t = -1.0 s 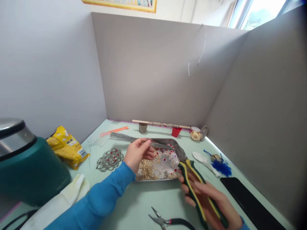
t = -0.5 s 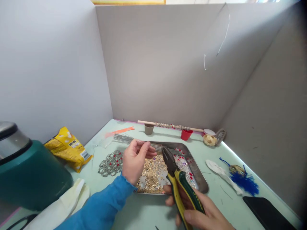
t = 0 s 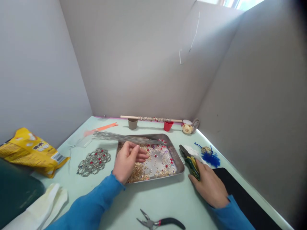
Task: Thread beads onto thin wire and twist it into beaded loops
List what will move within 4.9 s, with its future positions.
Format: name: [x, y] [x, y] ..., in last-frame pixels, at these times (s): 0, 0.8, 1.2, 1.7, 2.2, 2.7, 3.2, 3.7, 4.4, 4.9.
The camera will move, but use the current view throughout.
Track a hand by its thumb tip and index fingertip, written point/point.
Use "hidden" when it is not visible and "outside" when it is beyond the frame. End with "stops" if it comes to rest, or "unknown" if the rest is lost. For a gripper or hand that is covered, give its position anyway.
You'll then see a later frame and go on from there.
small black and red needle-nose pliers: [158, 223] [166, 210] [149, 162] [151, 160] [152, 162] [153, 162] [157, 159] [149, 165] [159, 157] [157, 162]
single thin wire: hidden hidden [137, 140] [134, 142] [135, 142] [137, 143] [143, 145] [139, 154] [139, 141] [141, 143]
left hand: [141, 144]/[138, 148] [140, 145]/[140, 145] [136, 139]/[137, 142] [140, 141]/[141, 143] [140, 142]/[141, 143] [140, 143]/[142, 143] [141, 145]/[145, 148] [138, 150]/[137, 157] [138, 137]/[137, 143] [142, 140]/[141, 145]
right hand: [193, 171]/[196, 158] [166, 216]/[158, 203] [152, 159]/[143, 161] [153, 161]/[147, 163] [151, 163]/[148, 158] [151, 165]/[149, 157] [156, 163]/[152, 152] [153, 170]/[149, 158] [158, 160]/[154, 150] [155, 164]/[150, 151]

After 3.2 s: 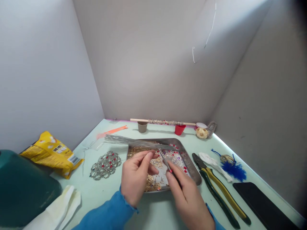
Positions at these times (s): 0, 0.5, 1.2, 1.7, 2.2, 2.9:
small black and red needle-nose pliers: [170, 169] [160, 174] [172, 168] [170, 173] [168, 175] [168, 187]
single thin wire: [154, 152] [150, 162] [150, 149] [152, 151] [151, 150] [147, 157]
left hand: [152, 152]/[156, 156] [149, 158]/[148, 165] [148, 144]/[148, 150] [153, 147]/[152, 153] [153, 148]/[152, 155] [153, 154]/[151, 165]
right hand: [169, 174]/[164, 160] [166, 181]/[161, 166] [171, 171]/[166, 158] [168, 175]/[162, 160] [167, 178]/[160, 163] [168, 190]/[156, 171]

